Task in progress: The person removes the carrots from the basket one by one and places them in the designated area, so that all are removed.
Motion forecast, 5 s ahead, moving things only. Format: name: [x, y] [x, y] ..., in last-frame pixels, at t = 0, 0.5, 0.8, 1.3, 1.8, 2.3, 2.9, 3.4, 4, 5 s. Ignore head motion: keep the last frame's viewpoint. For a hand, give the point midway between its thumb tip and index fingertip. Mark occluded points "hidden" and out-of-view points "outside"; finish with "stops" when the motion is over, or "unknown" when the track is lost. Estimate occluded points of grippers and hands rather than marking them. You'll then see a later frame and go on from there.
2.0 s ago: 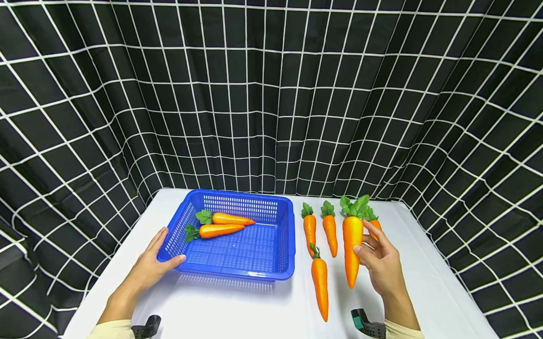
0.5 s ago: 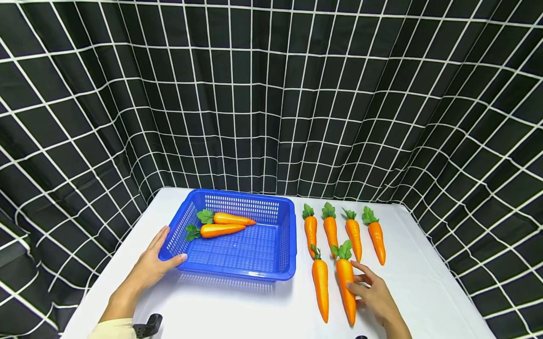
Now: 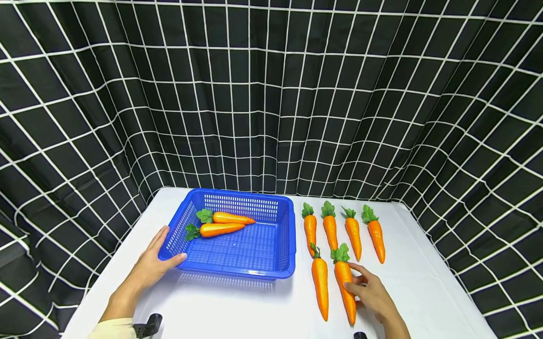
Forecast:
orange toy carrot with green leaves: [345, 284] [346, 284] [349, 284] [351, 284] [349, 285] [333, 273] stops
right hand: [351, 276] [353, 276] [354, 276] [356, 274] [355, 276] [366, 263] [388, 234] [396, 222] [379, 194] [347, 167]

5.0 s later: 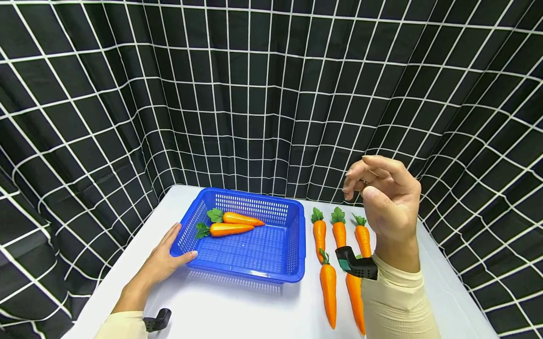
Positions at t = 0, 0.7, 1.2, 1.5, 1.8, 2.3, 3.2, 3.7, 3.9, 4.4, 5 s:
right hand: [370, 175] [335, 160] [312, 163] [292, 167] [277, 172] [260, 183] [240, 204] [233, 220] [231, 224] [229, 228] [229, 234]

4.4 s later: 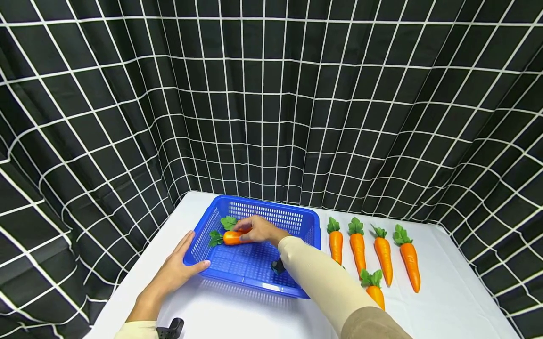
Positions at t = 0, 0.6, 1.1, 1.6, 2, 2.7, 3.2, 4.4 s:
orange toy carrot with dark green leaves: [237, 238] [239, 243] [241, 247] [243, 239] [243, 230] [252, 207] [261, 202] [300, 206]
right hand: [242, 236] [241, 242] [240, 242] [243, 234] [242, 222] [256, 197] [267, 191] [309, 193]

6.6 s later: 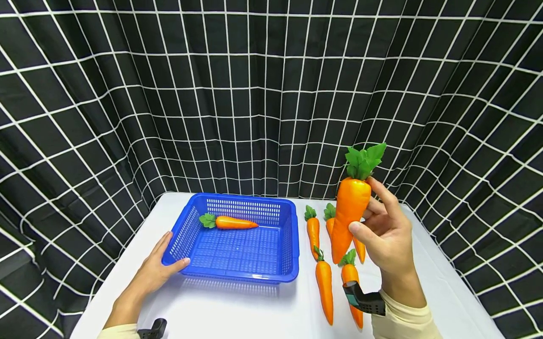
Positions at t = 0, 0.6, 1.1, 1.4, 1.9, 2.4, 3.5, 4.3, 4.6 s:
orange toy carrot with dark green leaves: [350, 210] [373, 216] [386, 225] [392, 233] [399, 245] [395, 257] [383, 279] [380, 289] [379, 289]
right hand: [366, 202] [390, 209] [403, 219] [408, 226] [413, 238] [406, 248] [392, 270] [386, 280] [387, 281]

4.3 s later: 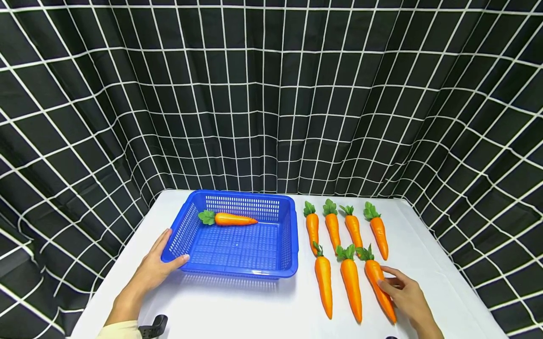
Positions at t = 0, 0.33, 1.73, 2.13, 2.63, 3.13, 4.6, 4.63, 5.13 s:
right hand: [385, 275] [386, 276] [408, 242] [421, 231] [421, 225] [410, 216] [313, 185] [311, 183] [278, 168]

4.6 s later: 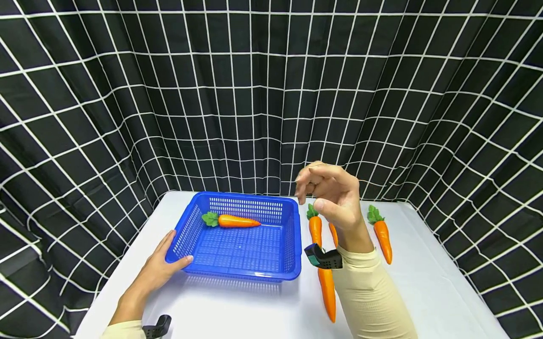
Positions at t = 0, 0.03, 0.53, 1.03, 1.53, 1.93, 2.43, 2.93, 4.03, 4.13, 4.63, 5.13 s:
right hand: [317, 187] [315, 185] [282, 170] [260, 174] [246, 183] [238, 192] [235, 201] [234, 212] [233, 227] [232, 228] [233, 227] [232, 219]

